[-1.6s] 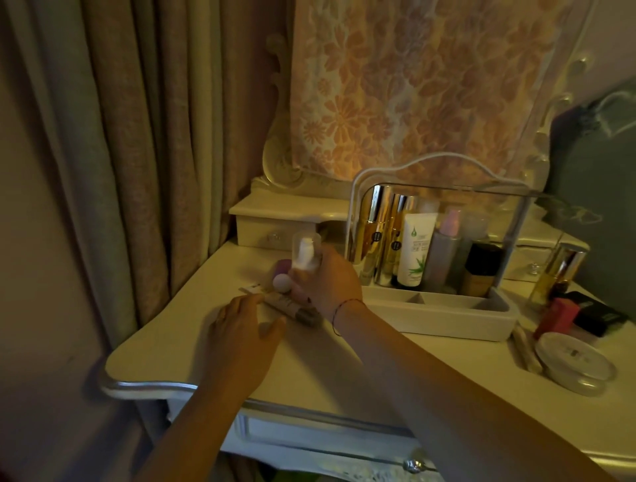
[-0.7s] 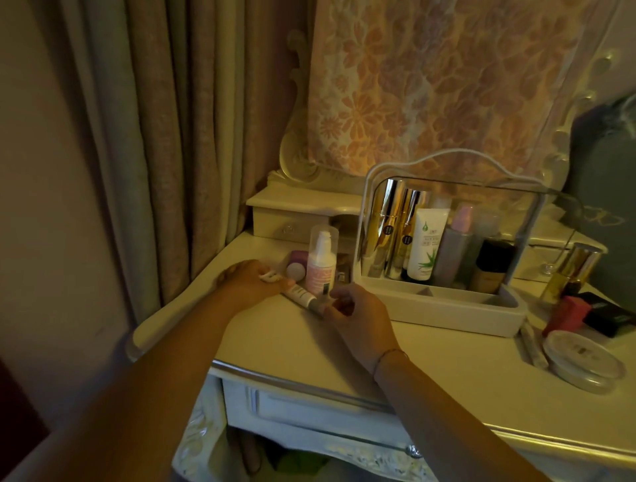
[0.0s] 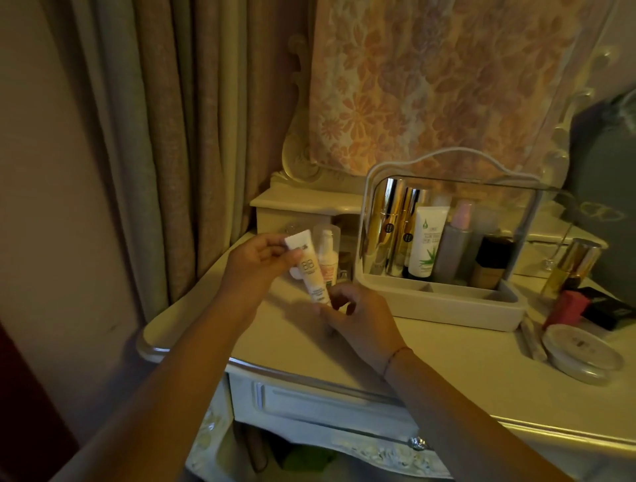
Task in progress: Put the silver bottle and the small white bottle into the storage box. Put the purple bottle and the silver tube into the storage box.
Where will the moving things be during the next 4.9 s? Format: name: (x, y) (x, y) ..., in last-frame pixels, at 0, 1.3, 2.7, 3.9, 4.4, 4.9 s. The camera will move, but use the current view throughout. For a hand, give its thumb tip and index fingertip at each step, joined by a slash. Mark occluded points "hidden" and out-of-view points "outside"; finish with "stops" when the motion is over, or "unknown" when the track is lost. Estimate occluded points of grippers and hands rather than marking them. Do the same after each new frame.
white BB cream tube: (310, 268) (377, 223) (377, 236) stops
purple squeeze bottle with white cap: (301, 259) (301, 259) (301, 260) (275, 283) (424, 279) (402, 241)
left hand: (298, 251)/(295, 240) (369, 302)/(381, 279) (295, 280)/(291, 250) (272, 285)/(268, 277) (391, 286)/(386, 280) (385, 307)/(385, 271)
right hand: (314, 303)/(315, 293) (366, 246)/(372, 251) (392, 273)/(402, 268) (382, 275)/(390, 268) (428, 263)/(425, 261) (406, 227)/(405, 224)

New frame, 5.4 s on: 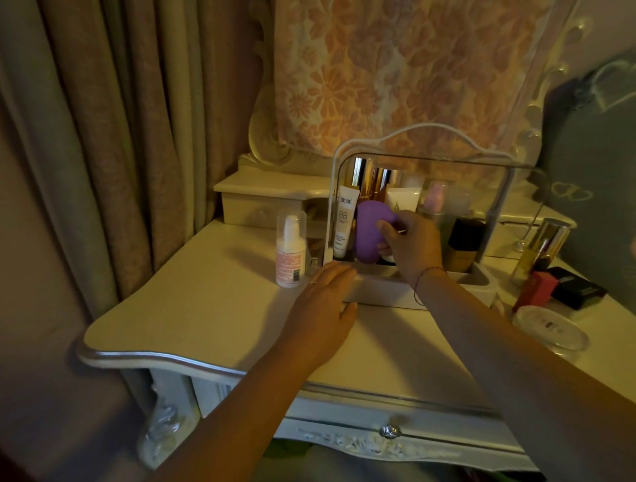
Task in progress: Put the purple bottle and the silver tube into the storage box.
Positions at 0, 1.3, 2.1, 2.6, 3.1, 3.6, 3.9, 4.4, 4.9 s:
small white pump bottle with clear cap: (290, 249) (290, 249) (353, 230) (365, 232) (350, 246) stops
purple squeeze bottle with white cap: (373, 232) (383, 223) (383, 223) (383, 223) (383, 223) (383, 223) (383, 223) (383, 223) (378, 229)
shiny silver tube: (315, 256) (315, 256) (315, 256) (315, 256) (315, 256) (315, 256) (317, 254) (286, 245) (289, 232)
left hand: (354, 295)/(358, 259) (338, 271)/(336, 250) (371, 252)/(354, 223) (340, 274)/(333, 258) (334, 279)/(336, 277) (307, 249)/(302, 240) (324, 250)/(320, 249) (277, 262)/(278, 262) (294, 254)/(295, 238)
right hand: (382, 218)/(383, 216) (392, 231)/(394, 234) (344, 271)/(354, 238) (344, 252)/(359, 231) (330, 260)/(346, 253) (386, 259)/(387, 251) (388, 257)/(385, 254) (385, 224)/(393, 194) (372, 216)/(381, 224)

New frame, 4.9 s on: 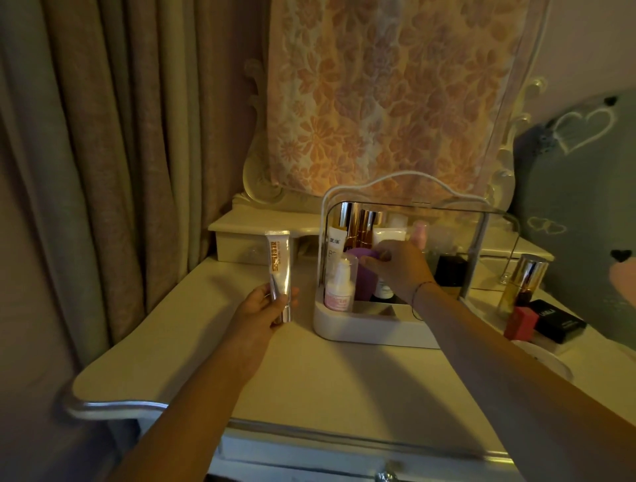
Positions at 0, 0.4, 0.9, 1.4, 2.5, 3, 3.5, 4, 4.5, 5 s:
purple squeeze bottle with white cap: (364, 272) (382, 258) (376, 283) stops
shiny silver tube: (280, 274) (291, 280) (317, 283) (398, 301) (376, 244) (369, 248) stops
left hand: (285, 295)/(286, 279) (294, 299)/(302, 294) (320, 305)/(323, 308) (389, 329)/(390, 314) (351, 317)/(332, 282) stops
right hand: (360, 255)/(369, 263) (388, 240)/(390, 243) (382, 274)/(382, 282) (385, 309)/(382, 313) (379, 260)/(374, 261) (377, 235)/(377, 238) (371, 238)/(370, 238) (372, 236)/(369, 236) (372, 237)/(368, 235) (388, 229)/(385, 223)

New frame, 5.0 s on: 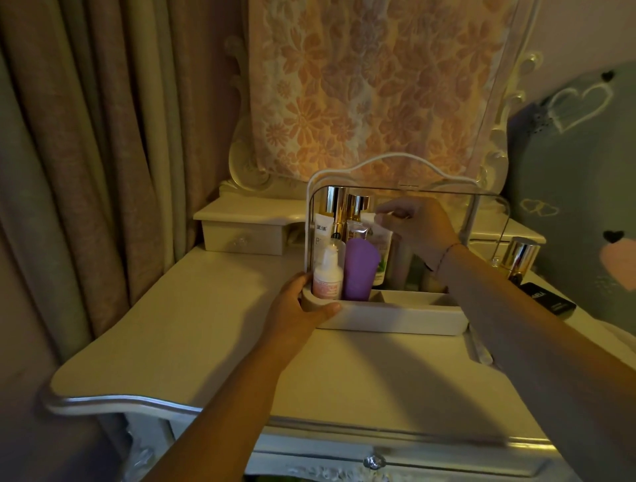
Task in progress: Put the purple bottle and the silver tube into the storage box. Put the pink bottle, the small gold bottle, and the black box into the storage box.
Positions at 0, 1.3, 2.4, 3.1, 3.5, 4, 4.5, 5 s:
small pink bottle: (514, 307) (514, 307) (514, 307) (498, 303) (380, 276) (376, 285) stops
right hand: (375, 214)/(372, 208) (407, 298)/(414, 270) (522, 326)/(538, 308) (491, 299)/(488, 293) (377, 273)/(376, 258) (375, 286)/(372, 270) (539, 272)/(560, 265) (498, 261)/(515, 259)

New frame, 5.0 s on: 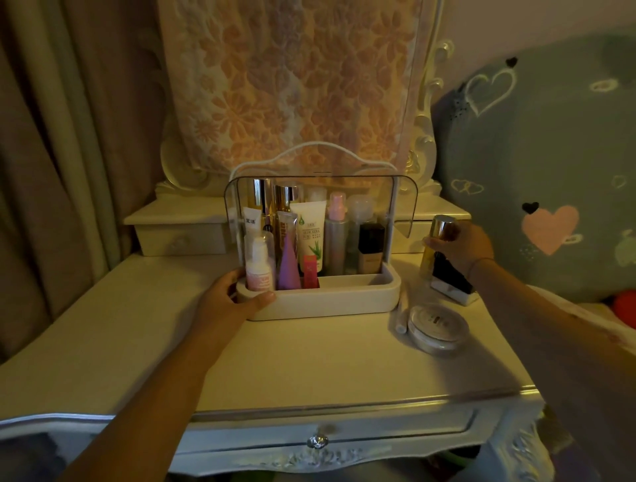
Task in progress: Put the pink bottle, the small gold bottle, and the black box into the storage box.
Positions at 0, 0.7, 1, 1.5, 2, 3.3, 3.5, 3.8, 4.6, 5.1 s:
small white pump bottle with clear cap: (259, 265) (259, 265) (259, 265) (259, 265) (259, 265) (259, 261) (255, 256) (246, 257) (176, 285) (175, 284)
purple squeeze bottle with white cap: (288, 263) (288, 263) (288, 263) (288, 263) (288, 263) (286, 257) (286, 258) (285, 254) (213, 287) (214, 285)
shiny silver tube: (287, 225) (287, 225) (287, 225) (287, 225) (287, 225) (287, 225) (287, 225) (287, 225) (287, 225) (284, 241)
small gold bottle: (436, 244) (391, 256) (337, 239) (341, 238) (334, 241) (319, 248) stops
left hand: (271, 292)/(250, 265) (271, 292)/(252, 264) (272, 291)/(253, 264) (272, 291)/(251, 265) (272, 292)/(252, 264) (273, 269)/(260, 258) (264, 263)/(248, 247) (256, 271)/(241, 247) (182, 289)/(175, 275) (172, 291)/(145, 267)
right hand: (424, 238)/(441, 235) (385, 251)/(398, 235) (330, 232)/(345, 221) (331, 231)/(344, 223) (331, 233)/(345, 224) (277, 254)/(290, 252) (279, 247)/(288, 252) (295, 245)/(295, 254) (230, 279)/(228, 278) (285, 223)/(288, 215)

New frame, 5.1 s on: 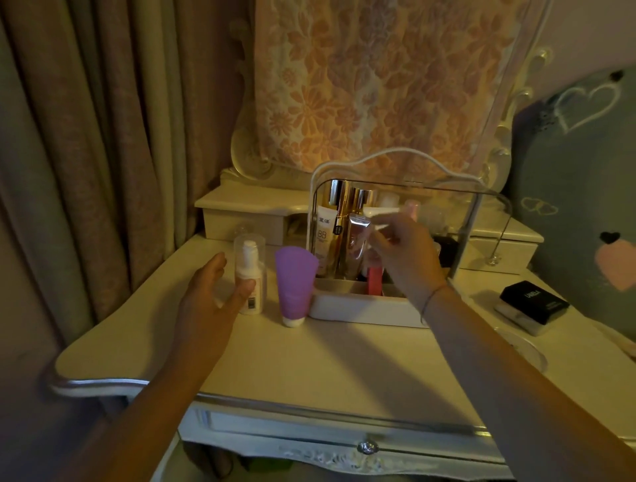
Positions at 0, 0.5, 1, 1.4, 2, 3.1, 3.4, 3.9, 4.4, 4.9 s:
shiny silver tube: (356, 244) (356, 243) (388, 264) (344, 297) (331, 291) (426, 236) (375, 230) (338, 246) stops
small gold bottle: (435, 268) (435, 268) (435, 268) (425, 269) (363, 240) (360, 259) stops
left hand: (249, 281)/(224, 253) (341, 282)/(326, 250) (392, 287)/(392, 286) (350, 315)/(352, 312) (334, 310)/(339, 297) (388, 291)/(385, 270) (368, 315)/(381, 297) (329, 330)/(340, 317) (275, 270)/(237, 245) (258, 281)/(251, 261)
right hand: (365, 229)/(366, 220) (360, 219)/(363, 228) (414, 237)/(413, 246) (399, 264)/(420, 258) (345, 231)/(363, 224) (439, 214)/(433, 227) (390, 210)/(384, 221) (346, 229)/(343, 227) (345, 226)/(349, 221) (345, 227)/(356, 215)

